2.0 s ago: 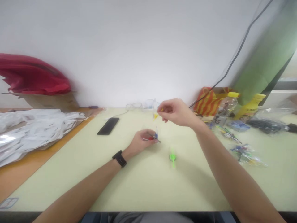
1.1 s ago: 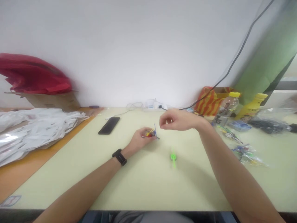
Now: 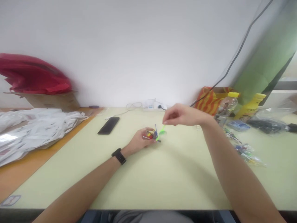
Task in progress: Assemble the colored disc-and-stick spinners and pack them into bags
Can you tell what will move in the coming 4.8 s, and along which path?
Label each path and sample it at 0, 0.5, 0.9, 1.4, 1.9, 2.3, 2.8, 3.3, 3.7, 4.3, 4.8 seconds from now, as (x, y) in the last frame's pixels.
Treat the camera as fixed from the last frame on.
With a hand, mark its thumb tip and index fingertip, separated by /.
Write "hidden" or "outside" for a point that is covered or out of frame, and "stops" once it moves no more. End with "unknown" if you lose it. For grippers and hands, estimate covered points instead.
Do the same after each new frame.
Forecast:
clear plastic bag: (151, 137) (154, 139) (154, 138) (153, 136) (155, 139) (158, 145) (166, 143) (163, 142) (159, 144) (162, 147) (163, 147)
green spinner: (162, 132) (152, 122) (149, 131) (145, 134) (148, 138) (150, 139) (163, 132) (158, 134) (157, 135) (161, 139) (162, 140)
yellow spinner: (149, 135) (153, 136) (153, 137) (151, 136) (153, 139) (155, 142) (165, 138) (161, 139) (161, 141) (164, 146) (165, 146)
blue spinner: (156, 134) (159, 136) (159, 137) (159, 134) (161, 136) (164, 143) (172, 143) (168, 143) (167, 144) (170, 149) (170, 149)
red spinner: (151, 137) (154, 140) (154, 140) (154, 137) (155, 140) (159, 141) (166, 142) (163, 143) hidden hidden hidden
left hand: (158, 141)/(155, 131) (160, 144)/(158, 133) (161, 144)/(159, 139) (159, 142)/(158, 132) (160, 144)/(160, 138) (162, 149)/(163, 139) (156, 141)/(160, 129) (154, 144)/(162, 133) (165, 150)/(167, 145) (168, 155)/(169, 150) (167, 153)/(166, 148)
right hand: (166, 125)/(165, 127) (157, 114)/(155, 116) (153, 124)/(149, 127) (155, 117)/(154, 118) (161, 116)/(155, 110) (163, 131)/(164, 133) (169, 126)/(169, 130) (165, 130)/(166, 133) (170, 129)/(168, 128) (165, 143)/(161, 131) (174, 129)/(168, 133)

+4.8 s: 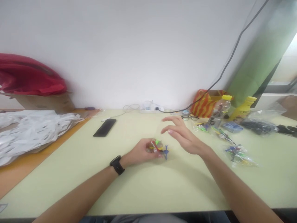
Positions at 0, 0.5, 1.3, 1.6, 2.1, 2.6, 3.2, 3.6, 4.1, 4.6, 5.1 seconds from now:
clear plastic bag: (158, 150) (158, 149) (155, 144) (161, 149) (157, 153) (158, 158) (159, 153) (157, 153) (159, 158) (159, 161) (157, 154)
green spinner: (158, 142) (160, 142) (153, 138) (160, 147) (154, 149) (154, 154) (156, 150) (154, 150) (157, 154) (155, 157) (154, 150)
yellow spinner: (160, 149) (160, 149) (157, 142) (157, 145) (156, 152) (157, 153) (158, 154) (157, 153) (159, 157) (159, 161) (157, 154)
blue spinner: (166, 152) (166, 152) (162, 145) (167, 150) (162, 154) (164, 161) (165, 155) (163, 155) (166, 160) (166, 163) (163, 157)
red spinner: hidden hidden hidden hidden (158, 157) (154, 160) (154, 156) (152, 155) (155, 160) (154, 163) (152, 156)
left hand: (163, 156)/(161, 151) (163, 155)/(161, 151) (161, 149)/(159, 144) (158, 144)/(158, 141) (156, 143)/(156, 137) (156, 141)/(155, 140) (151, 140)/(152, 139) (151, 136)/(151, 138) (156, 142)/(155, 139) (158, 142)/(157, 143) (151, 136)/(151, 138)
right hand: (169, 132)/(163, 136) (169, 135)/(170, 136) (166, 135)/(169, 136) (165, 137)/(166, 135) (161, 140)/(162, 142) (163, 140)/(162, 142) (169, 138)/(164, 140) (168, 137)/(164, 140) (160, 140)/(159, 142) (159, 142)/(159, 146) (163, 138)/(163, 142)

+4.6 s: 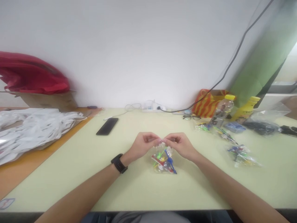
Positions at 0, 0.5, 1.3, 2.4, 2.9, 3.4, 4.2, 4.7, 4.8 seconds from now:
clear plastic bag: (163, 159) (160, 152) (161, 155) (161, 153) (162, 150) stops
green spinner: (159, 155) (157, 149) (157, 151) (157, 150) (158, 147) stops
yellow spinner: (162, 159) (160, 153) (160, 155) (160, 153) (161, 150) (161, 149) hidden hidden hidden
blue spinner: (170, 161) (167, 155) (167, 157) (167, 155) (168, 152) (168, 151) stops
red spinner: (158, 161) (155, 154) (155, 157) (156, 155) (157, 152) (157, 151) hidden hidden hidden
left hand: (162, 141)/(161, 142) (155, 134)/(155, 137) (159, 140)/(158, 139) (158, 138)/(158, 135) (156, 138)/(155, 137) (154, 136)/(154, 137) (155, 137)/(155, 138) (157, 139)/(157, 132) (157, 139)/(159, 135)
right hand: (163, 140)/(162, 144) (167, 136)/(166, 140) (165, 139)/(164, 140) (166, 138)/(164, 136) (168, 138)/(166, 136) (170, 138)/(167, 137) (169, 137)/(166, 136) (166, 139)/(163, 132) (165, 139)/(163, 139)

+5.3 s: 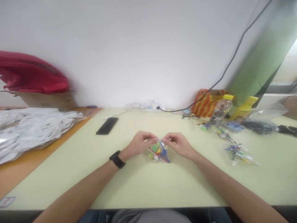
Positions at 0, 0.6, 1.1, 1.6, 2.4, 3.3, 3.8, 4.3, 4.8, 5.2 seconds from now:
clear plastic bag: (158, 152) (158, 154) (169, 139) (170, 137) hidden (214, 145) stops
green spinner: (155, 148) (156, 149) (166, 135) (167, 133) hidden (210, 142) stops
blue spinner: (164, 152) (165, 155) (175, 141) (175, 139) hidden hidden hidden hidden hidden hidden
left hand: (159, 140)/(158, 142) (159, 141)/(154, 143) (152, 132)/(151, 136) (158, 144)/(156, 147) (158, 143)/(157, 147) (154, 139)/(155, 141) (160, 154)/(159, 134) unknown
right hand: (162, 140)/(163, 144) (162, 140)/(164, 144) (175, 128)/(175, 131) (176, 126)/(176, 129) (181, 129)/(181, 133) (180, 135)/(182, 133) (161, 152)/(160, 134) (161, 155)/(159, 137) stops

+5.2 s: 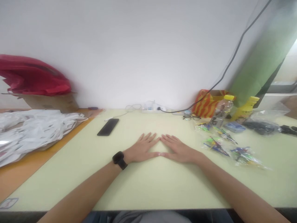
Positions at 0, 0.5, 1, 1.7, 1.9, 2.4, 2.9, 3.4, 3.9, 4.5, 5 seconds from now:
clear plastic bag: (215, 145) (215, 145) (215, 145) (215, 145) (215, 145) (215, 145) (215, 145) (193, 140) (161, 131) (161, 139) (162, 144)
green spinner: (210, 142) (210, 142) (210, 142) (210, 142) (210, 142) (210, 142) (210, 142) (188, 136) (157, 130) (158, 139) (158, 142)
blue spinner: hidden hidden hidden hidden hidden hidden hidden hidden (159, 126) (166, 137) (167, 146)

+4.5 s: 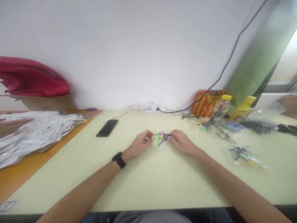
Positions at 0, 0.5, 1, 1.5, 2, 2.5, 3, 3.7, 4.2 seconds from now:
clear plastic bag: (160, 139) (161, 144) (169, 139) (182, 128) hidden hidden hidden hidden hidden
green spinner: (157, 139) (157, 142) (157, 146) (154, 144) (154, 144) hidden hidden hidden (145, 130)
yellow spinner: hidden hidden (161, 146) (155, 150) (155, 150) (155, 150) (155, 150) (155, 150) (151, 150)
blue spinner: (165, 137) (166, 146) (167, 146) (161, 153) stops
red spinner: hidden hidden (172, 139) (160, 145) stops
black spinner: hidden hidden (176, 137) (161, 141) stops
left hand: (154, 139)/(154, 138) (154, 138)/(152, 135) (157, 142)/(156, 138) (159, 147)/(159, 145) (157, 146)/(155, 147) (147, 131)/(146, 132) (142, 127)/(141, 125) (141, 130)/(140, 132) (140, 132)/(140, 131)
right hand: (170, 137)/(168, 137) (169, 137)/(171, 141) (178, 127)/(180, 126) (198, 121)/(198, 121) (173, 132)/(171, 128) (159, 144)/(155, 138) (142, 127)/(141, 126) (149, 129)/(146, 126) (156, 154)/(154, 151)

